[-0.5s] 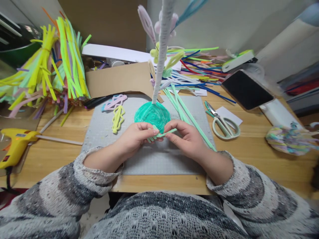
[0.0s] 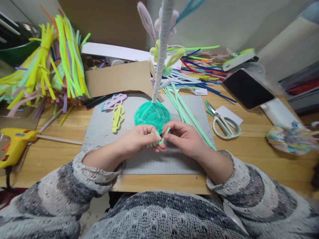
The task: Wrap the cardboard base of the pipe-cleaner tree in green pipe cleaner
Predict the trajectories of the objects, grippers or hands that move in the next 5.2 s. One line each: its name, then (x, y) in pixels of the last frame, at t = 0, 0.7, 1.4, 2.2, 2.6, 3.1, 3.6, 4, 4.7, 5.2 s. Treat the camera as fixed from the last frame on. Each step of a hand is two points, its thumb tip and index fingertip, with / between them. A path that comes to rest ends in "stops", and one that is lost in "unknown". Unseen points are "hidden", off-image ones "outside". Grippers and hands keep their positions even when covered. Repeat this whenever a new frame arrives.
folded mint green pipe cleaner: (157, 138) (155, 138) (161, 132) (160, 137) (156, 133) (154, 132) (156, 133) (156, 137) stops
left hand: (165, 139)/(156, 141) (166, 145)/(160, 146) (160, 126)/(155, 129) (162, 131)/(158, 132) (167, 138)/(161, 140) (166, 137)/(161, 138) (165, 139)/(160, 144) (165, 144)/(160, 147) stops
right hand: (162, 136)/(164, 135) (161, 139)/(162, 139) (164, 130)/(168, 131) (162, 133)/(165, 135) (162, 133)/(165, 135) (162, 131)/(165, 134) (164, 133)/(163, 129) (164, 138)/(161, 138) (165, 140)/(162, 141) (165, 140)/(162, 141)

